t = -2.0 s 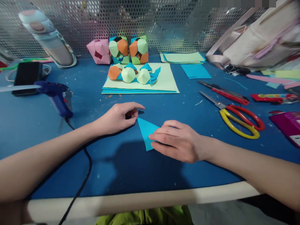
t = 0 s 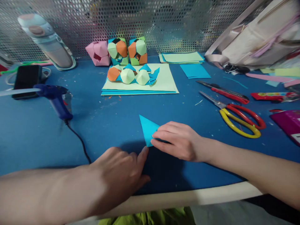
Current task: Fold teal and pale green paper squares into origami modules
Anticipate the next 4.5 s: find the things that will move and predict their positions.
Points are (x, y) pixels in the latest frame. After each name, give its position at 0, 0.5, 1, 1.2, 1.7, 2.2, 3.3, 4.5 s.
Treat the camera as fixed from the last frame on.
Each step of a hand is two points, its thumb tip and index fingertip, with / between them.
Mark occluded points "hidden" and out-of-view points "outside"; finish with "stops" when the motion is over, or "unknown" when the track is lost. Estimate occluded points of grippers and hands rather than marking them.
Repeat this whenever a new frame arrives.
left hand: (144, 175)/(147, 152) (143, 175)/(148, 151) (143, 176)/(147, 156) (143, 173)/(147, 151) (149, 166)/(148, 151) (150, 164)/(146, 153) (145, 167)/(142, 158) (143, 167)/(142, 155)
right hand: (154, 143)/(156, 144) (155, 144)/(155, 146) (154, 143)/(154, 144) (154, 143)/(154, 145) (154, 142)/(154, 143) (173, 139)/(163, 126) (156, 138)/(140, 129) (146, 146)/(134, 118)

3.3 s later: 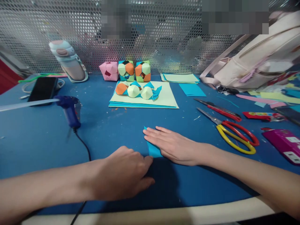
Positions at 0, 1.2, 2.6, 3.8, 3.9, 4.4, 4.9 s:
teal paper square being folded: (154, 146) (155, 145) (155, 145) (151, 146) (151, 146) (155, 145) (156, 134)
left hand: (150, 179)/(146, 169) (148, 178)/(146, 166) (149, 177)/(147, 166) (148, 177)/(143, 167) (148, 177)/(143, 168) (139, 121)/(143, 119) (145, 129)/(148, 121)
right hand: (160, 149)/(144, 139) (152, 156)/(140, 128) (170, 189)/(161, 144) (157, 185)/(145, 143) (154, 183)/(143, 143) (160, 154)/(150, 135) (161, 138)/(152, 131)

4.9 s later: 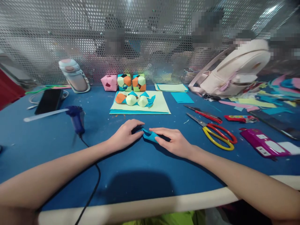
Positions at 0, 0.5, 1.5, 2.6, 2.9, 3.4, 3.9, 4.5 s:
teal paper square being folded: (151, 136) (152, 135) (152, 134) (153, 139) (154, 140) (154, 142) (156, 148) (157, 150)
left hand: (143, 132)/(145, 125) (143, 129)/(145, 130) (146, 129)/(141, 118) (152, 135)/(152, 128) (151, 136)/(152, 133) (151, 138)/(152, 134) (153, 136)/(156, 137) (156, 139)/(153, 145)
right hand: (156, 138)/(148, 134) (157, 132)/(153, 125) (160, 127)/(158, 131) (160, 128)/(160, 134) (160, 127)/(159, 134) (160, 128)/(161, 130) (159, 131)/(161, 134) (158, 134)/(160, 137)

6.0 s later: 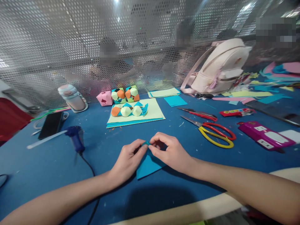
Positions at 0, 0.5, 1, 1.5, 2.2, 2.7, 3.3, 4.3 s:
teal paper square being folded: (149, 162) (147, 161) (146, 160) (146, 159) (147, 159) (147, 159) (148, 163) (145, 172)
left hand: (147, 146)/(149, 152) (147, 146)/(147, 151) (146, 144)/(144, 151) (144, 145)/(144, 151) (145, 151)/(147, 152) (141, 155)/(147, 152) (142, 159)/(147, 154) (145, 160)/(145, 156)
right hand: (151, 147)/(152, 148) (150, 147)/(152, 151) (153, 149)/(149, 149) (151, 150)/(149, 148) (153, 148)/(151, 151) (154, 155)/(148, 157) (155, 157)/(152, 160) (154, 167)/(149, 167)

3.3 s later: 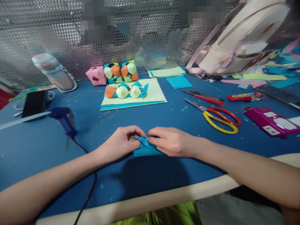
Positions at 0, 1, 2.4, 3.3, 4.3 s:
teal paper square being folded: (147, 148) (143, 157) (147, 153) (146, 146) (146, 153)
left hand: (141, 144)/(145, 140) (144, 146)/(143, 141) (147, 143)/(147, 149) (145, 139)/(140, 142) (143, 141)/(141, 143)
right hand: (155, 143)/(151, 145) (153, 153)/(148, 153) (151, 144)/(147, 145) (152, 126)/(147, 133) (147, 136)/(146, 142)

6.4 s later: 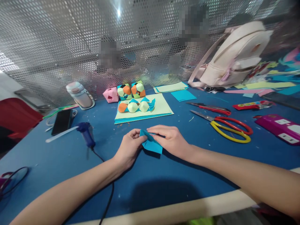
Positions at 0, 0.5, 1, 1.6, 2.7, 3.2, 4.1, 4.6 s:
teal paper square being folded: (151, 142) (151, 147) (151, 150) (153, 147) (152, 146) (152, 145) (154, 144) (155, 145)
left hand: (151, 136)/(146, 134) (151, 139)/(147, 138) (150, 142)/(148, 142) (151, 139)/(147, 142) (148, 137)/(145, 141) (150, 137)/(147, 141) (148, 135)/(153, 138) (149, 136)/(150, 131)
right hand: (152, 134)/(145, 134) (153, 142)/(144, 138) (155, 140)/(149, 143) (154, 135)/(153, 138) (152, 134)/(152, 140) (151, 137)/(147, 136) (154, 135)/(151, 136) (153, 135)/(151, 137)

